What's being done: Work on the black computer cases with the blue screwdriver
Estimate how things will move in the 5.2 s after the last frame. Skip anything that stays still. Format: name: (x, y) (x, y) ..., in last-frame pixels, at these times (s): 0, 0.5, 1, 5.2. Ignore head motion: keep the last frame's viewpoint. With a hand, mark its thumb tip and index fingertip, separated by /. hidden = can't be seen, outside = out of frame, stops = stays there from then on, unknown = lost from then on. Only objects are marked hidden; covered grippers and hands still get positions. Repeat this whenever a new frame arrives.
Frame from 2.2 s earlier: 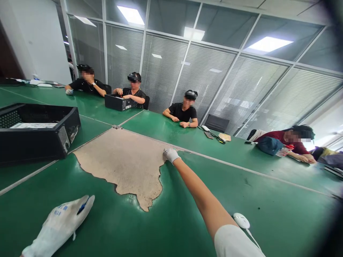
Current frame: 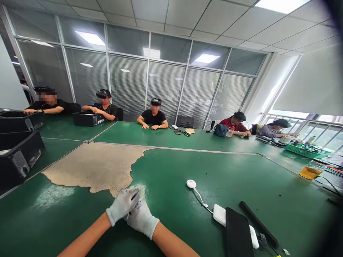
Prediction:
left hand: (136, 195)/(138, 195) (137, 185)/(135, 186) (139, 185)/(132, 193) outside
right hand: (126, 215)/(123, 213) (126, 212)/(127, 212) (128, 211)/(129, 211) (126, 203)/(128, 203)

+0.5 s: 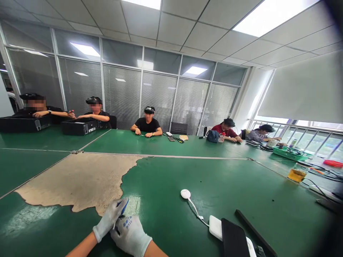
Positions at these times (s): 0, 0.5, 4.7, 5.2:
blue screwdriver: (124, 208) (124, 211) hidden (179, 241)
left hand: (127, 199)/(126, 201) (130, 199)/(121, 210) outside (187, 251)/(177, 248)
right hand: (115, 233)/(115, 233) (116, 231)/(118, 231) (114, 222)/(118, 222) (113, 224)/(119, 227)

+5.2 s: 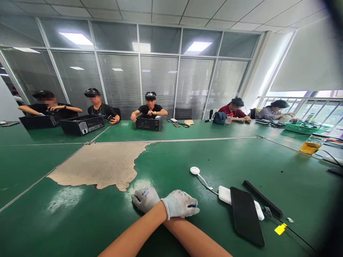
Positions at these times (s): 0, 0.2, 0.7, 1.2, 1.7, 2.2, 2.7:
blue screwdriver: (191, 206) (191, 203) (189, 195) stops
left hand: (199, 212)/(191, 211) (198, 207)/(190, 207) (193, 197)/(189, 196) (192, 196)/(189, 193) (192, 197)/(189, 192) stops

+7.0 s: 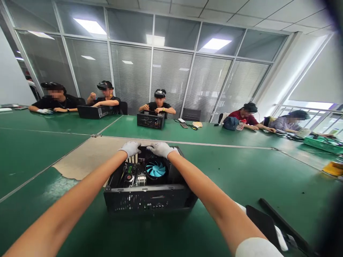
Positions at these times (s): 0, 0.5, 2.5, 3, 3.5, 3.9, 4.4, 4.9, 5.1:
blue screwdriver: hidden hidden (156, 173) (133, 150) (142, 158) (137, 160) (147, 164) hidden hidden
black computer case with turquoise fan: (150, 178) (152, 183) (34, 146) (34, 146) hidden hidden hidden hidden hidden
black computer case: (151, 121) (151, 121) (143, 134) (146, 164) (146, 169) (143, 169) (100, 161) (40, 148) (40, 148)
left hand: (139, 152)/(139, 147) (141, 152)/(140, 148) (156, 176)/(159, 158) (130, 154)/(140, 150) (145, 162)/(146, 157) (138, 164)/(140, 165) (146, 166)/(147, 164) (147, 205)/(150, 187) (151, 208)/(153, 187)
right hand: (149, 148)/(152, 146) (147, 148)/(152, 149) (140, 144)/(145, 134) (160, 160)/(153, 159) (152, 169)/(151, 169) (153, 162)/(151, 161) unknown

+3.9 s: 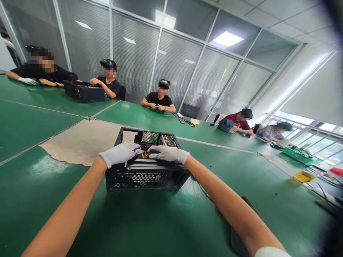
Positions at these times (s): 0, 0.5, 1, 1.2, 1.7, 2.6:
blue screwdriver: (136, 149) (155, 157) hidden hidden hidden hidden
black computer case: (147, 161) (101, 148) (26, 127) stops
left hand: (138, 154)/(139, 155) (154, 159)/(153, 156) (145, 194)/(148, 177) (148, 197)/(150, 177) (149, 194)/(151, 177) (148, 194)/(155, 174)

